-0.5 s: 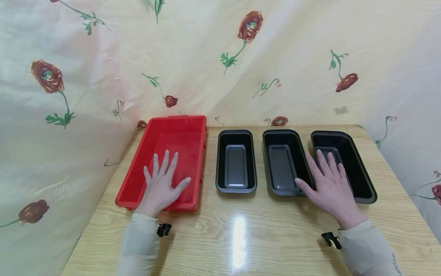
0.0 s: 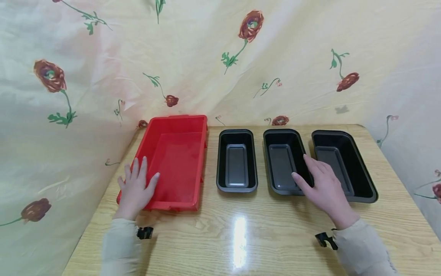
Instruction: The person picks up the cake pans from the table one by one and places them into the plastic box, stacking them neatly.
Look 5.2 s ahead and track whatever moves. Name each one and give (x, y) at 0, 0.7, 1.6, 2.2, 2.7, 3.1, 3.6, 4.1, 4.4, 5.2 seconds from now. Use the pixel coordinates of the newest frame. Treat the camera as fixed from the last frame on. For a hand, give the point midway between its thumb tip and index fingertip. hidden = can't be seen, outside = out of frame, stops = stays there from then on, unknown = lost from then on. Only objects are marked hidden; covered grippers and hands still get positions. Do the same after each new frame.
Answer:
black rectangular cake pan: (237, 160) (237, 160) (237, 160) (237, 160) (237, 160) (237, 160) (237, 159) (236, 151) (228, 147) (212, 143)
left hand: (159, 167) (134, 178) stops
right hand: (306, 165) (283, 171) (267, 178) (262, 181) (262, 180) (261, 180) (263, 179) (266, 171) (256, 167) (237, 163)

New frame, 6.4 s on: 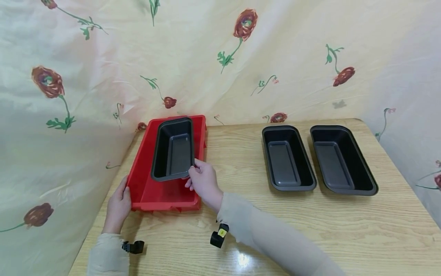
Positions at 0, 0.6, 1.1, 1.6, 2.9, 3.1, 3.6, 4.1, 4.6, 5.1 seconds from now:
black rectangular cake pan: (174, 149) (175, 156) (174, 156) stops
right hand: (196, 162) (193, 165) (190, 170) (188, 180) (222, 170) (236, 167) (262, 167) (279, 168) (294, 167) (314, 167)

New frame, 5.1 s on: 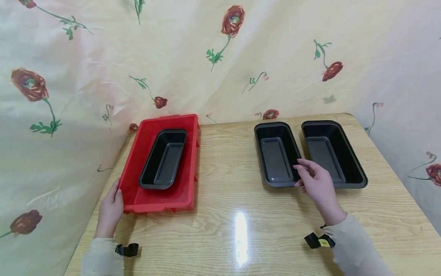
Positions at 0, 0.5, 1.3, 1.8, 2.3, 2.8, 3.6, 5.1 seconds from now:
black rectangular cake pan: (280, 154) (280, 154) (280, 154) (280, 154) (280, 154) (280, 151) (269, 143) (238, 140)
right hand: (305, 162) (316, 167) (313, 172) (314, 171) (313, 170) (312, 169) (302, 160) (268, 157)

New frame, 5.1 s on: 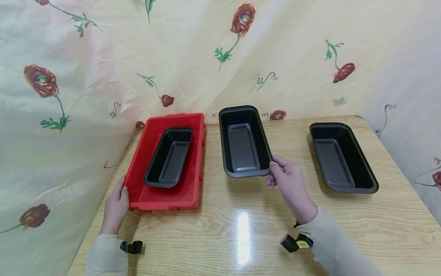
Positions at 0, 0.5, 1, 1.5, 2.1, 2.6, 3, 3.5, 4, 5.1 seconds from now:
black rectangular cake pan: (245, 141) (230, 142) (215, 143) (201, 143) (184, 145) (176, 146) (174, 146) (171, 151) (172, 154) (172, 155)
right hand: (275, 159) (261, 159) (245, 158) (229, 157) (211, 158) (200, 157) (196, 156) (190, 160) (190, 167) (193, 172)

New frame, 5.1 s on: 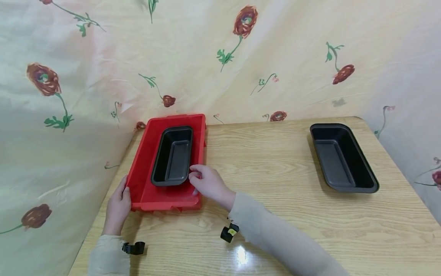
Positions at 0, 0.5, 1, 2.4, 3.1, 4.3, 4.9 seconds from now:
right hand: (195, 172) (215, 171) (243, 164) (310, 158) (333, 161) (393, 173) (384, 183)

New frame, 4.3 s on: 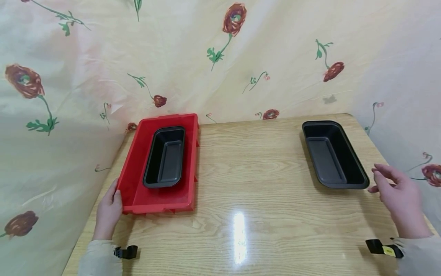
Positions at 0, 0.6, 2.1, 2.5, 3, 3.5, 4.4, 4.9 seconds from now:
black rectangular cake pan: (333, 154) (333, 154) (328, 156) (315, 154) (302, 150) (293, 148) (262, 143) (238, 144)
right hand: (382, 169) (374, 179) (363, 179) (351, 177) (337, 172) (327, 169) (294, 162) (271, 160)

